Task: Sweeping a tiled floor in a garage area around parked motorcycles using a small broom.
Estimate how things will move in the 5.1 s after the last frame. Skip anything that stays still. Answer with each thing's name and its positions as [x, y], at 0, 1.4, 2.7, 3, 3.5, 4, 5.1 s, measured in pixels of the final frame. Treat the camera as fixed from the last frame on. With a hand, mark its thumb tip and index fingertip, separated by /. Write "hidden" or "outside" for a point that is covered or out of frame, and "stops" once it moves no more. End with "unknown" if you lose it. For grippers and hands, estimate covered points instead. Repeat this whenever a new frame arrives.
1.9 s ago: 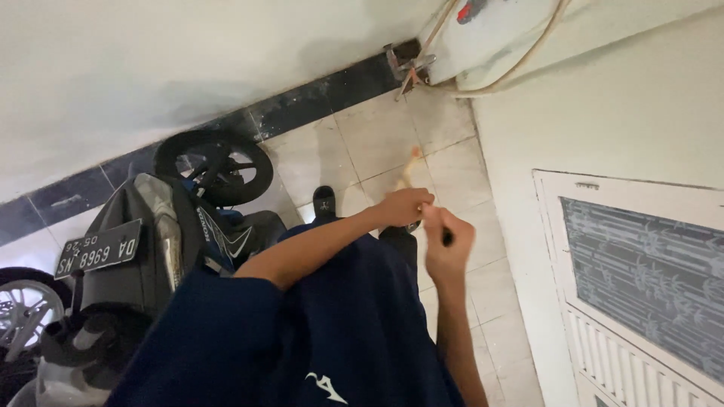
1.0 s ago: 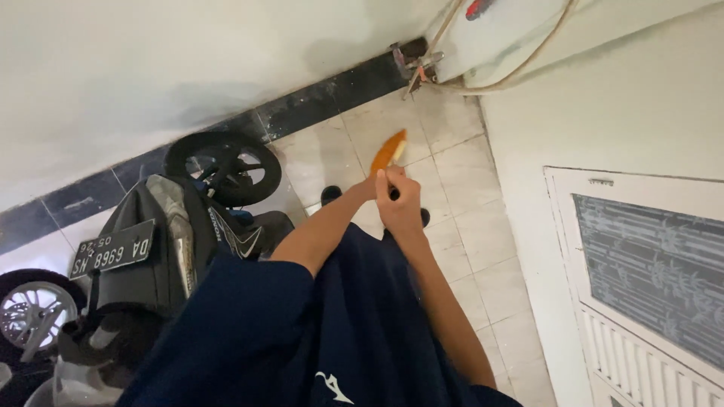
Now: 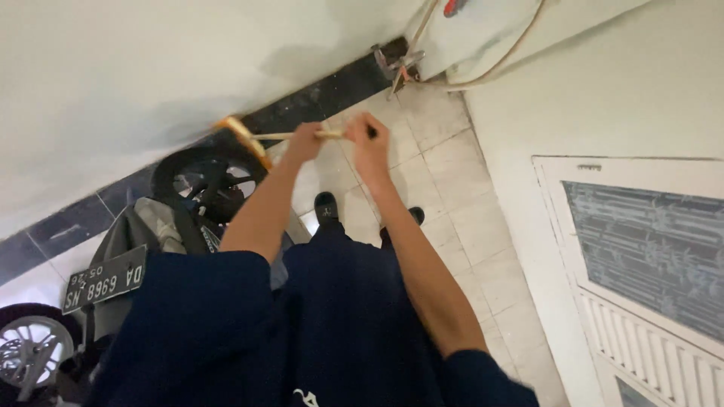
broom with orange bristles: [271, 137] [365, 159] [455, 142] [453, 128] [457, 121] [486, 117] [487, 119]
left hand: [325, 136]/[322, 136] [394, 191]/[394, 183] [434, 186]/[433, 177] [461, 177]/[461, 167] [444, 158]/[446, 148] [489, 173]/[489, 160] [483, 177]/[482, 166]
right hand: [358, 116]/[351, 130] [403, 172]/[392, 207] [452, 146]/[457, 176] [517, 149]/[522, 192] [499, 130]/[498, 164] [567, 148]/[570, 179] [558, 166]/[565, 194]

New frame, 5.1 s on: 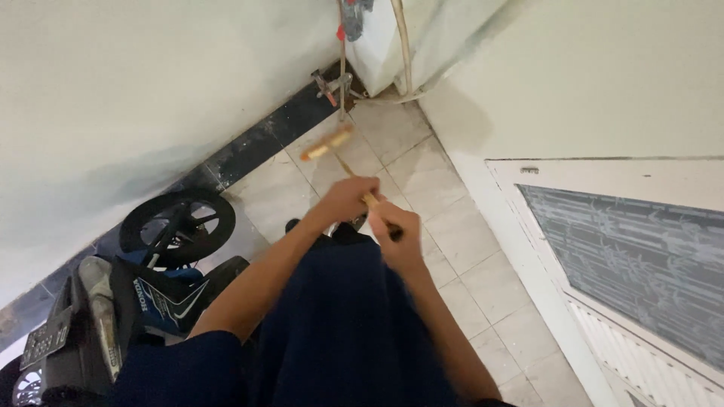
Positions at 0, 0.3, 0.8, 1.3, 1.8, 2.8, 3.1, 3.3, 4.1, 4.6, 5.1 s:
broom with orange bristles: [337, 157] [322, 158] [374, 185] [395, 171] [385, 195] [287, 200] [280, 220] [240, 250] [257, 297] [395, 307] [331, 357]
left hand: [376, 206]/[376, 195] [362, 199]/[363, 194] [414, 217]/[426, 206] [423, 206]/[427, 201] [436, 238]/[419, 231] [352, 232]/[350, 226] [348, 255]/[343, 246] [322, 279]/[312, 267] [317, 288]/[308, 285] [431, 315]/[424, 314] [382, 329]/[378, 327]
right hand: [365, 210]/[385, 236] [359, 190]/[365, 222] [429, 214]/[422, 242] [424, 202]/[418, 230] [429, 241]/[430, 281] [315, 245]/[313, 257] [282, 278]/[294, 304] [276, 304]/[284, 333] [309, 321]/[308, 336] [432, 386]/[434, 406] [404, 374]/[406, 382]

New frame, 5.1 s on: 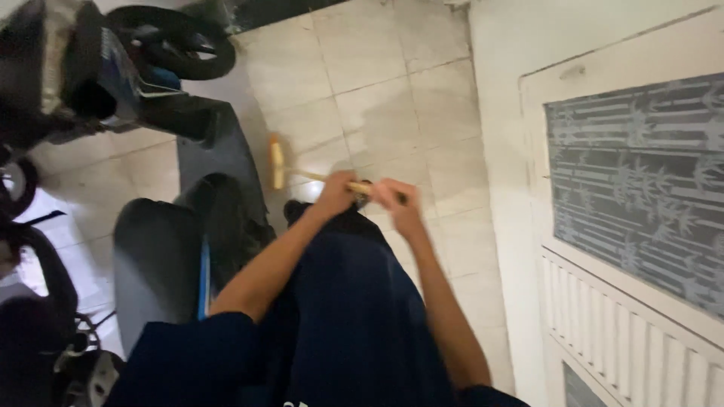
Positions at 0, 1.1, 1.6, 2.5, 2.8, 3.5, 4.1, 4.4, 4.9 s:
broom with orange bristles: [300, 173] [307, 175] [412, 154] [347, 159] [437, 160] [283, 23] [431, 81] [490, 118] [444, 86]
left hand: [358, 191]/[355, 187] [367, 202]/[367, 193] [436, 203]/[438, 202] [390, 202]/[399, 196] [439, 217]/[446, 209] [330, 104]/[340, 92] [405, 163]/[413, 157] [428, 169]/[421, 166] [412, 141]/[420, 142]
right hand: [377, 187]/[376, 197] [383, 197]/[383, 213] [428, 204]/[423, 233] [410, 205]/[405, 214] [425, 214]/[422, 235] [340, 49]/[326, 65] [418, 102]/[393, 113] [439, 75]/[411, 111] [474, 164]/[452, 164]

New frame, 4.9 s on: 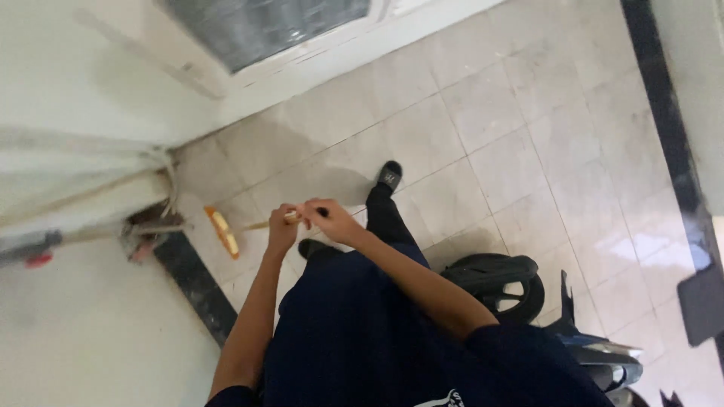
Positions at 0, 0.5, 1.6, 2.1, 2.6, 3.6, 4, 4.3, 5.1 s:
broom with orange bristles: [240, 228] [454, 84] [437, 51] [570, 3] [469, 85] outside outside outside outside
left hand: [299, 217]/[298, 210] [483, 130]/[477, 131] [472, 87]/[470, 93] [575, 80]/[561, 79] [473, 117]/[479, 120] [601, 59]/[594, 58] [511, 44]/[510, 47] [622, 22]/[609, 32] outside
right hand: [299, 208]/[305, 225] [505, 106]/[502, 129] [523, 56]/[514, 62] [682, 11]/[649, 51] [560, 80]/[557, 94] outside outside outside outside

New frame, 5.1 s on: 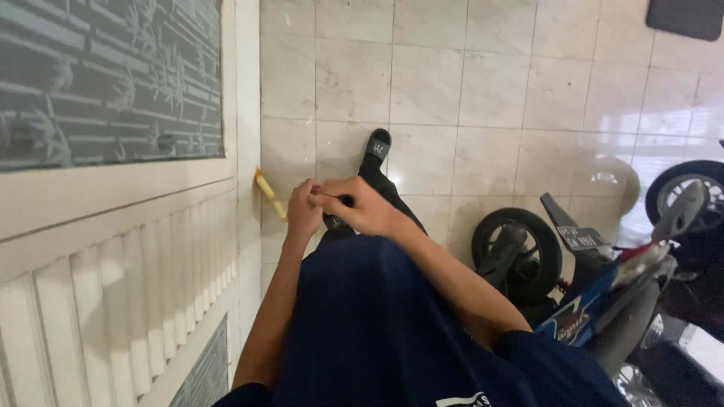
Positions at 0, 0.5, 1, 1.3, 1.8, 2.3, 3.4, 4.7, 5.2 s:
broom with orange bristles: [273, 197] [390, 68] outside outside outside outside outside outside outside
left hand: [319, 198]/[324, 190] [430, 100]/[427, 106] [544, 11]/[525, 10] [420, 7]/outside [425, 12]/[419, 15] outside outside outside outside
right hand: [315, 196]/[335, 218] [454, 78]/[458, 104] outside outside outside outside outside outside outside

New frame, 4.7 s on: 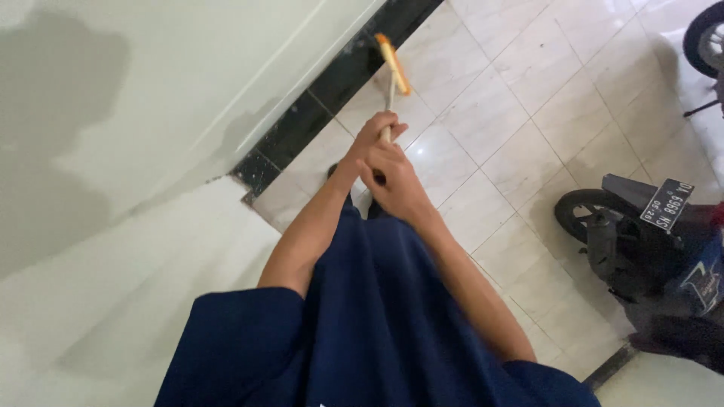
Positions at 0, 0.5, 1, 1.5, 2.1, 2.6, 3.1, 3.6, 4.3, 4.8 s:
broom with orange bristles: [393, 85] [297, 157] [384, 93] [489, 31] [558, 6] outside [645, 31] outside outside outside
left hand: [406, 125]/[399, 123] [353, 162]/[345, 172] [401, 132]/[397, 130] [477, 103]/[467, 97] [510, 63]/[508, 50] [653, 87]/[639, 68] [546, 87]/[547, 91] [625, 34]/[627, 32] outside outside
right hand: [357, 164]/[377, 181] [367, 161]/[373, 191] [382, 150]/[388, 170] [507, 90]/[504, 127] [625, 4]/[626, 35] outside outside/[713, 29] outside outside outside

